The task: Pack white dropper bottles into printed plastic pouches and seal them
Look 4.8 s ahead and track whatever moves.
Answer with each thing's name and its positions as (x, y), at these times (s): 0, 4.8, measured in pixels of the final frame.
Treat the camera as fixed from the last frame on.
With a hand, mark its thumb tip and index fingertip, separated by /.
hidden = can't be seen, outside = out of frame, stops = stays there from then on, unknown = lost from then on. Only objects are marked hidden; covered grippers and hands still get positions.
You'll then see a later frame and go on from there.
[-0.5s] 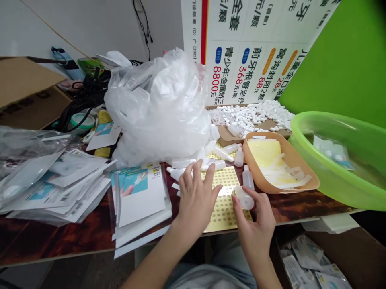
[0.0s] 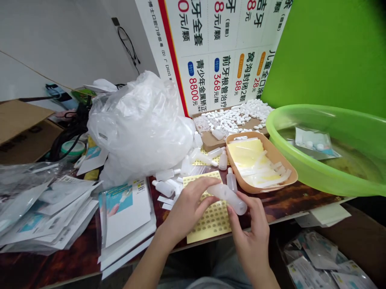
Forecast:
white dropper bottle: (234, 201) (175, 218)
white dropper bottle: (216, 190) (166, 236)
printed plastic pouch: (127, 213) (141, 203)
left hand: (213, 194)/(219, 183) (114, 207)/(116, 196)
right hand: (232, 208)/(236, 194) (166, 244)/(162, 257)

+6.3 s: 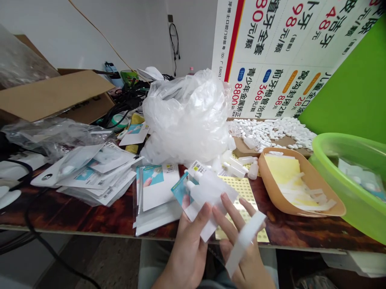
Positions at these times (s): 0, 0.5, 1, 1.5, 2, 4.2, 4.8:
white dropper bottle: (216, 188) (209, 186) (214, 199) (216, 190) hidden hidden hidden
printed plastic pouch: (206, 199) (206, 198) (208, 206) (210, 198) (162, 185) hidden (66, 169)
white dropper bottle: hidden hidden hidden hidden (209, 201) (218, 198) (230, 195)
left hand: (209, 201)/(194, 188) (223, 224)/(199, 185) (208, 211)/(213, 203) (213, 202)/(213, 213) (159, 196)/(158, 212) (70, 163)/(72, 162) (147, 187)/(138, 189)
right hand: (223, 236)/(212, 212) (213, 225)/(209, 211) (238, 241)/(227, 233) (251, 224)/(248, 213) (214, 214)/(213, 199) (220, 213)/(217, 203) (229, 202)/(229, 190)

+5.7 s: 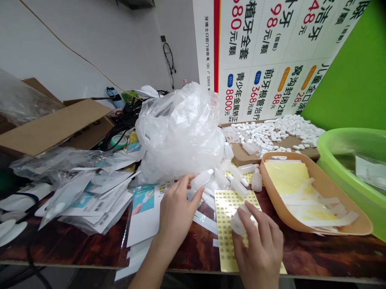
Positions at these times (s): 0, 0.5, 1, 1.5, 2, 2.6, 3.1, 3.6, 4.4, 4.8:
white dropper bottle: (240, 221) (228, 212) (201, 221) (185, 227) (188, 228) (187, 244) (194, 241) (200, 222) (204, 217) (206, 212)
white dropper bottle: (201, 179) (216, 221) (194, 224) (181, 232) (184, 235) (176, 260) (184, 258) (189, 243) (188, 238) (197, 228)
printed plastic pouch: (145, 213) (145, 213) (145, 213) (145, 213) (151, 215) (162, 208) (178, 218) (190, 232) (191, 229) (204, 220)
left hand: (200, 187)/(198, 180) (213, 226)/(220, 213) (203, 243)/(204, 252) (169, 280)/(167, 271) (135, 227)/(127, 232) (145, 218)/(139, 207) (169, 232)/(170, 210) (178, 224)/(195, 215) (169, 245)/(192, 217) (189, 246)/(210, 215)
right hand: (239, 225)/(237, 211) (232, 228)/(233, 203) (207, 240)/(206, 217) (180, 258)/(180, 243) (189, 254)/(177, 254) (177, 287)/outside (184, 286)/(181, 283) outside/(192, 263) (210, 266)/(199, 254) (211, 273)/(198, 251)

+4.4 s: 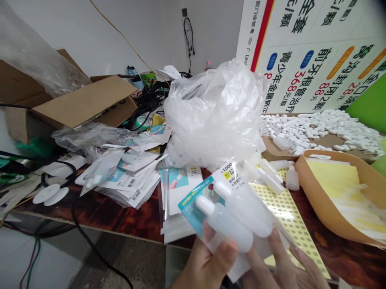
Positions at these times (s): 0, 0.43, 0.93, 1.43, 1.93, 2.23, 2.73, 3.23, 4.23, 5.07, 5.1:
white dropper bottle: (246, 207) (249, 203) (239, 200) hidden hidden hidden hidden hidden hidden hidden hidden
white dropper bottle: (226, 225) (236, 217) (221, 208) hidden hidden hidden hidden hidden hidden hidden hidden
printed plastic pouch: (229, 217) (243, 209) (230, 205) (130, 139) (124, 141) stops
white dropper bottle: hidden hidden hidden hidden hidden hidden (277, 193) (291, 204) (282, 200) (266, 237) (269, 240)
white dropper bottle: hidden hidden hidden hidden hidden hidden hidden hidden (270, 208) (251, 237) (253, 241)
yellow sticker sheet: (286, 225) (286, 225) (286, 225) (286, 225) (286, 225) (286, 225) (286, 225) (295, 253) (297, 243) stops
left hand: (228, 233)/(235, 205) (252, 237)/(256, 207) (226, 218)/(230, 193) (105, 140)/(118, 130) (147, 156)/(149, 154) (188, 196)/(187, 189) (254, 190)/(262, 164) (277, 181)/(272, 176) (272, 201)/(275, 196) (252, 217)/(259, 219) (253, 218)/(261, 221)
right hand: (249, 255)/(237, 242) (253, 263)/(237, 239) (245, 250)/(236, 234) (267, 234)/(272, 220) (272, 213)/(271, 200) (265, 190)/(261, 171) (278, 198)/(279, 182) (290, 209)/(285, 197) (277, 228)/(285, 209) (256, 258)/(257, 256) (258, 260)/(262, 259)

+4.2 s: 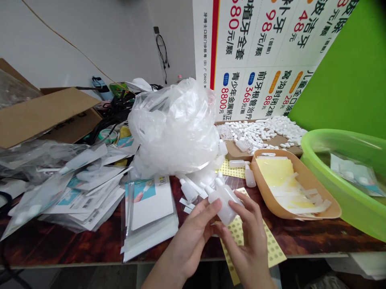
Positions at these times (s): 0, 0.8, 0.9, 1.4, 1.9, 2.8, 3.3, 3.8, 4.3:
white dropper bottle: (229, 197) (215, 233) (217, 235) outside outside (213, 257) outside outside outside
white dropper bottle: (220, 206) (203, 236) (204, 240) outside outside (205, 264) outside outside outside
printed plastic pouch: (151, 202) (151, 202) (151, 202) (151, 202) (149, 205) (143, 219) (173, 250) (197, 262) outside
left hand: (220, 199)/(225, 195) (203, 217)/(211, 218) (204, 218)/(213, 219) unknown
right hand: (226, 223)/(229, 205) (210, 256)/(203, 252) (212, 257)/(206, 253) outside outside (211, 282)/(213, 260) outside outside unknown

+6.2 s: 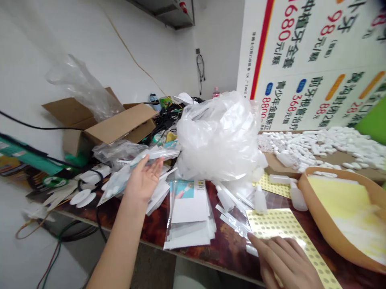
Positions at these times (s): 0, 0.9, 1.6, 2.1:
printed plastic pouch: (156, 154) (168, 159) stops
white dropper bottle: hidden (294, 217) (370, 256) (279, 221)
white dropper bottle: hidden hidden (308, 213) (292, 217)
left hand: (148, 155)/(152, 153) (248, 212)/(253, 212) (324, 230)/(317, 213) (259, 224)/(279, 223)
right hand: (268, 253)/(252, 236) (304, 246)/(287, 229) (354, 276)/(363, 258) (279, 252)/(276, 230)

